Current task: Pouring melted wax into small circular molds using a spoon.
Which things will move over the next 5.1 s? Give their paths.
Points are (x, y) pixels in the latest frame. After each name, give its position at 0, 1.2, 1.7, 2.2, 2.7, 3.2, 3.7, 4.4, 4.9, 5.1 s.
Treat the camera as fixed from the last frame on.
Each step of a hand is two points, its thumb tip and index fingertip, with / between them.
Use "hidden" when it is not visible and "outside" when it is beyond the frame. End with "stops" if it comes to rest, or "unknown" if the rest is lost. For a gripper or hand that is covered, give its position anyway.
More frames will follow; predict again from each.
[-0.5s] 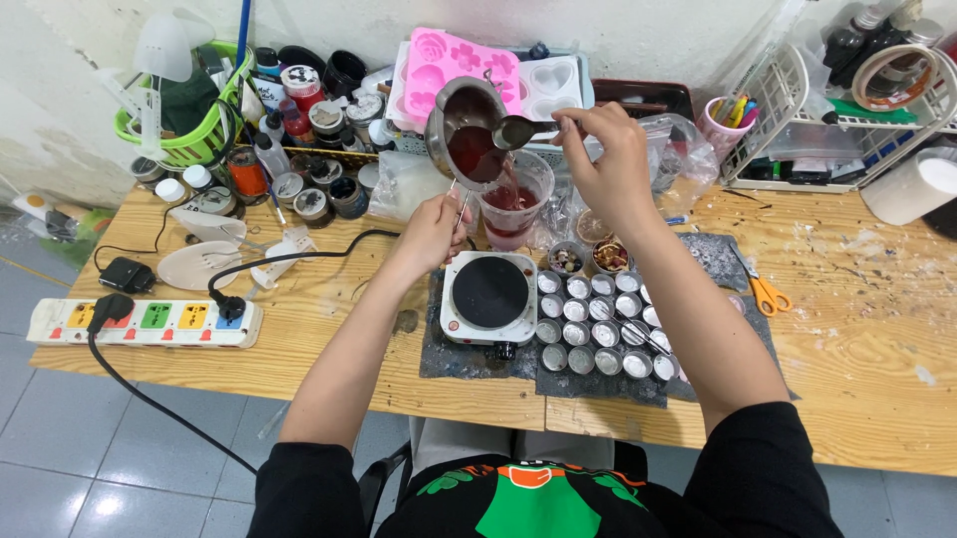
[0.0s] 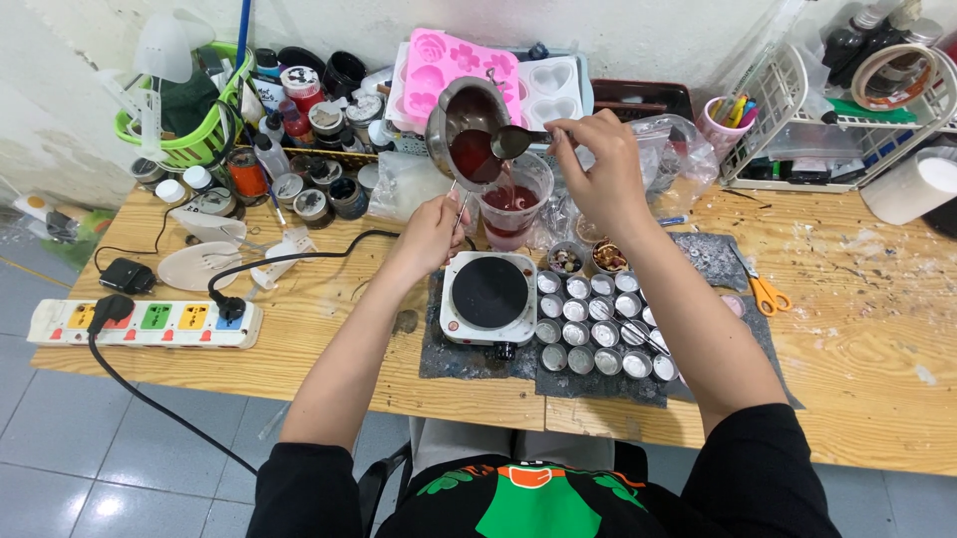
small steel melting pot with wire handle: (468, 133) (475, 131) (475, 129) (477, 128) (475, 127) (451, 164) (473, 278) (493, 291) stops
metal spoon: (535, 138) (534, 139) (536, 140) (537, 150) (540, 141) (542, 169) (547, 280) (522, 295) (504, 293) (505, 286)
left hand: (453, 189)/(464, 225) (462, 190)/(465, 223) (459, 191)/(464, 219) (459, 186)/(466, 220) (459, 183)/(466, 219) (429, 218)/(451, 250) (447, 328)/(467, 357) (472, 342)/(498, 367) (482, 367)/(459, 332) (458, 362)/(441, 327)
right hand: (557, 135)/(549, 127) (552, 141)/(542, 132) (555, 137)/(546, 128) (559, 149)/(551, 138) (569, 142)/(560, 128) (597, 171)/(584, 162) (599, 286)/(582, 274) (542, 307)/(533, 295) (516, 301)/(509, 290) (517, 297)/(512, 288)

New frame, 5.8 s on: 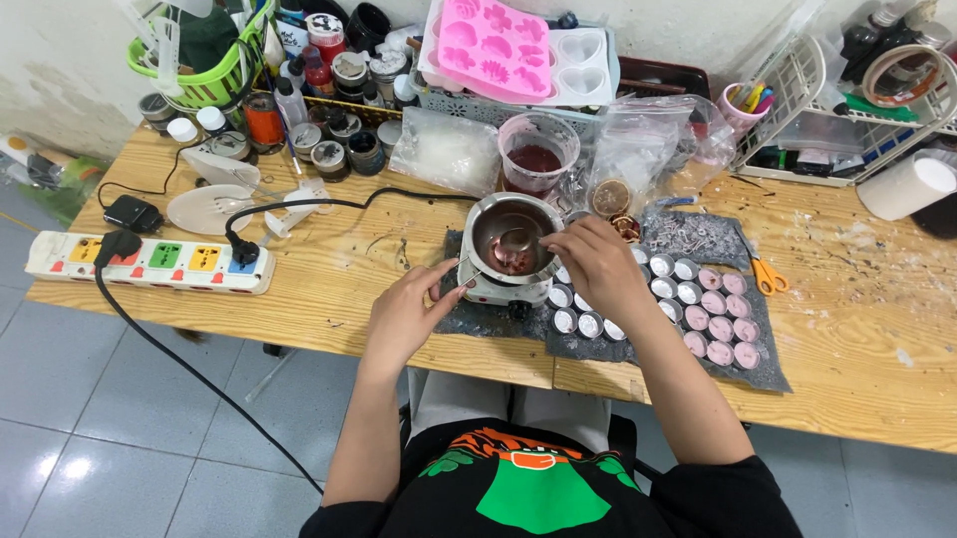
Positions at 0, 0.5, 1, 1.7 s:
right hand: (554, 249)/(549, 238) (547, 249)/(543, 239) (551, 222)/(552, 221) (548, 243)/(541, 235)

